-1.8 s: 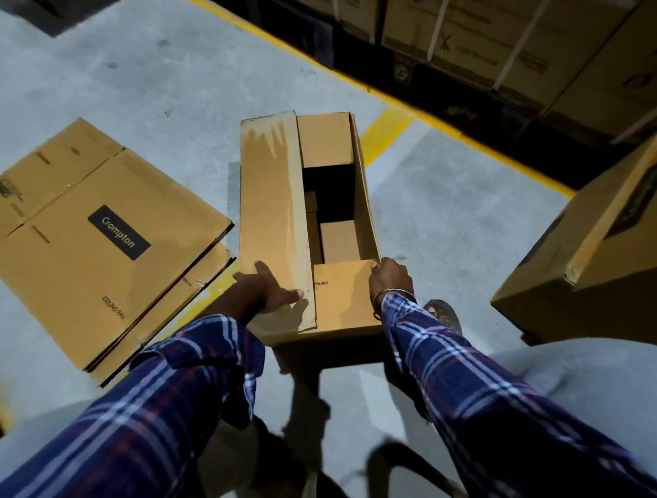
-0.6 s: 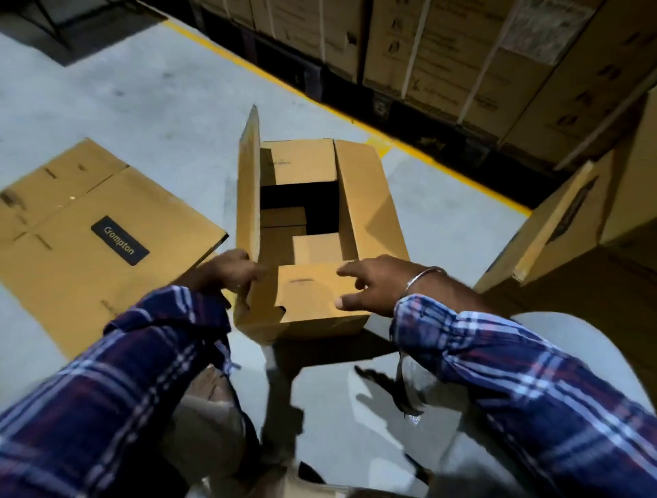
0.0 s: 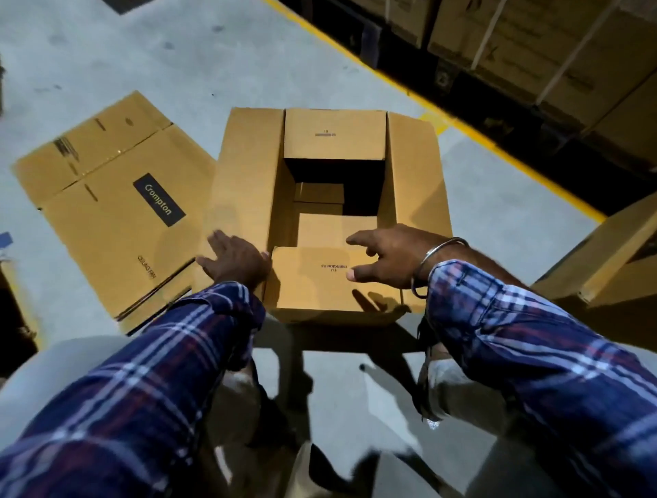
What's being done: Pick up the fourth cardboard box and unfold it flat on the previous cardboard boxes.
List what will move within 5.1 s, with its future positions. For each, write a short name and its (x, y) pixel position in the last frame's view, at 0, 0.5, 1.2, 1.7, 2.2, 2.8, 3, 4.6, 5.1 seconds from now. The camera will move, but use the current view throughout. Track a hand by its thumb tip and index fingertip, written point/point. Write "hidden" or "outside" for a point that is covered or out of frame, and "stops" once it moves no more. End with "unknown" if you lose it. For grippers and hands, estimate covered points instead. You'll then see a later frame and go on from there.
brown Crompton cardboard box with torn flaps: (331, 216) (339, 217) (336, 214) (338, 232) (336, 229) (333, 233) (338, 239) (348, 218) (339, 238)
left hand: (265, 256)/(229, 242) (270, 261)/(261, 268) (325, 235)/(312, 245) (316, 336)/(316, 293) (307, 316)/(308, 303) (313, 296)/(316, 281) (323, 265)/(327, 234) (320, 190)/(318, 175) (300, 218)/(296, 205)
right hand: (345, 271)/(346, 236) (343, 277)/(342, 248) (358, 260)/(358, 226) (360, 265)/(363, 232) (361, 338)/(362, 319) (365, 318)/(355, 309) (356, 324)/(347, 313) (341, 115)/(346, 88) (356, 115)/(355, 114)

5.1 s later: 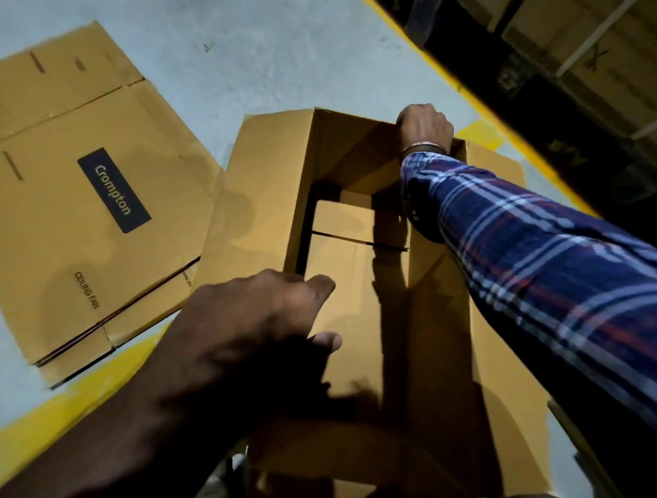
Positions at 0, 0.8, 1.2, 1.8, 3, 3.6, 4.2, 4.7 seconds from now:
brown Crompton cardboard box with torn flaps: (364, 287) (379, 305) (369, 323) (439, 348) (531, 258) (447, 255) (464, 291) (465, 295)
left hand: (348, 334)/(334, 286) (346, 373)/(326, 289) (310, 388)/(290, 304) (150, 329)/(154, 332) (469, 226)/(307, 184) (491, 448)/(506, 379) (372, 334)/(350, 266) (386, 326)/(345, 303)
right hand: (419, 122)/(415, 118) (283, 391)/(295, 383) (262, 477)/(267, 443) (327, 447)/(315, 423) (545, 372)/(549, 350) (491, 378)/(450, 369) (441, 370)/(517, 343) (425, 366)/(517, 346)

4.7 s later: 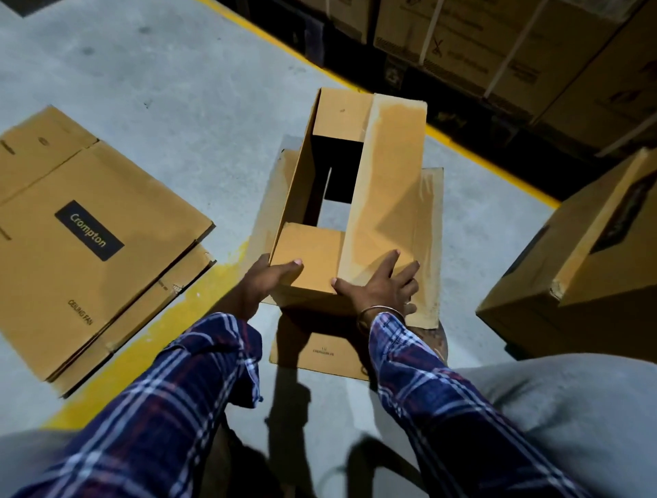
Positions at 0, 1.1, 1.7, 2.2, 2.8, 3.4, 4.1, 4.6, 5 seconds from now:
brown Crompton cardboard box with torn flaps: (351, 226) (283, 242) (305, 234) (293, 234) (294, 222) (285, 229) (299, 218) (306, 226) (305, 237)
left hand: (300, 260)/(277, 259) (267, 286)/(257, 253) (281, 292)/(273, 250) (272, 282)/(264, 247) (266, 273)/(260, 241) (240, 265)/(233, 235) (287, 293)/(284, 252) (278, 293)/(272, 253) (263, 261)/(258, 223)
right hand: (333, 281)/(397, 252) (308, 310)/(347, 265) (424, 260)/(431, 239) (375, 269)/(379, 275) (319, 255)/(321, 240) (295, 329)/(306, 305) (314, 332)/(308, 315) (315, 339)/(308, 335) (281, 273)/(295, 271)

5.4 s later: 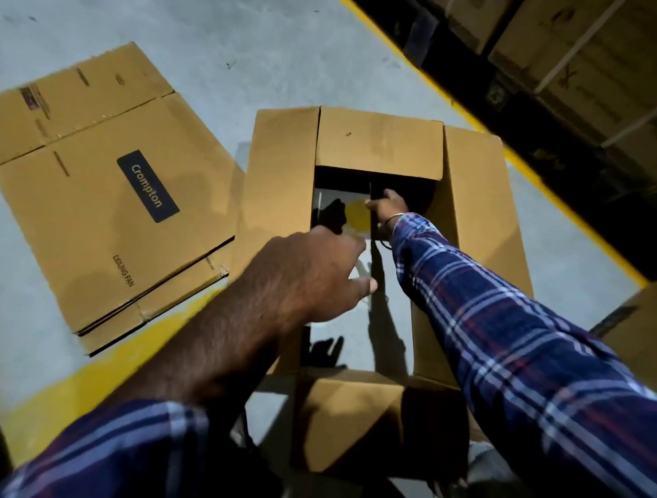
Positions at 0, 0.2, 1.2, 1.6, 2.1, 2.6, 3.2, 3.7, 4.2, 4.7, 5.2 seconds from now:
brown Crompton cardboard box with torn flaps: (380, 257) (374, 248) (378, 249) (374, 252) (390, 297) (467, 286) (643, 295) (631, 245) (588, 287) (501, 284) (511, 296)
left hand: (379, 281)/(362, 251) (370, 267)/(354, 242) (352, 260)/(336, 236) (343, 267)/(329, 228) (329, 261)/(309, 221) (350, 306)/(307, 356) (392, 253)/(391, 294) (388, 222)/(377, 211) (406, 252)/(389, 236) (319, 221)/(308, 211) (326, 254)/(307, 230)
right hand: (365, 206)/(378, 196) (394, 162)/(398, 145) (363, 150)/(378, 112) (321, 285)/(335, 273) (306, 381)/(314, 377) (424, 258)/(424, 260) (553, 255)/(538, 265) (604, 287)/(579, 282) (525, 363)/(535, 257) (597, 331)/(536, 280) (624, 302)/(563, 303)

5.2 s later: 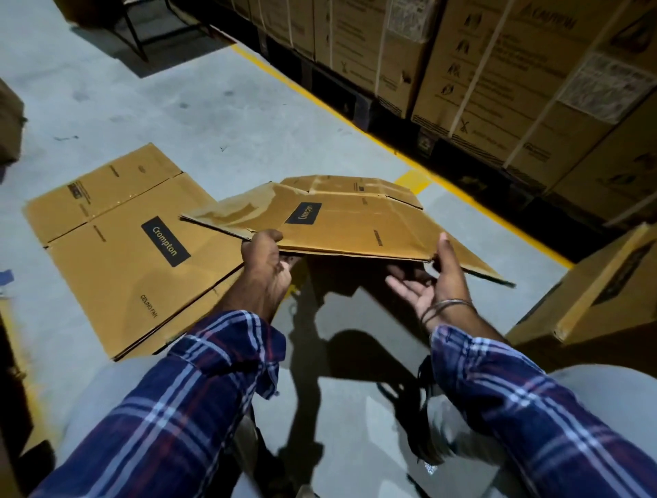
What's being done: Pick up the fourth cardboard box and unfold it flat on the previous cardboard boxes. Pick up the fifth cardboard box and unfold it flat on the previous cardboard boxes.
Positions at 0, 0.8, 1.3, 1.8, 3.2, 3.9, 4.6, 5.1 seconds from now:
brown Crompton cardboard box with torn flaps: (341, 221) (185, 163) (161, 282) (157, 266) (150, 244) stops
left hand: (285, 242)/(275, 233) (87, 222)/(84, 216) (126, 356)/(126, 357) (137, 342)/(121, 349) (153, 301)/(156, 299) (305, 241)/(302, 220) (439, 289)/(434, 281) (577, 359)/(579, 354)
right hand: (437, 237)/(427, 252) (269, 185)/(271, 184) (239, 292)/(250, 284) (226, 276)/(236, 255) (225, 268)/(225, 272) (361, 232)/(350, 237) (460, 303)/(459, 306) outside

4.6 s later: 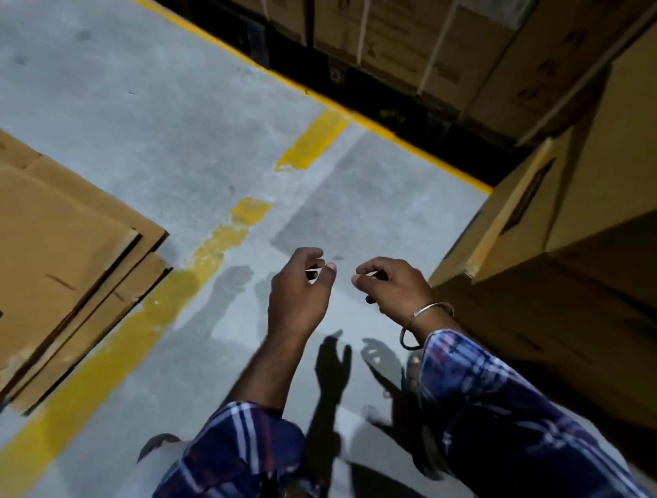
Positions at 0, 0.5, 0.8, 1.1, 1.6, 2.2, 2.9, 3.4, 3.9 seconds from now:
brown Crompton cardboard box: (611, 154) (611, 154) (611, 154) outside outside outside outside outside (256, 146)
left hand: (330, 263)/(325, 253) (435, 352)/(438, 344) unknown
right hand: (351, 275)/(355, 277) (624, 340)/(611, 322) unknown

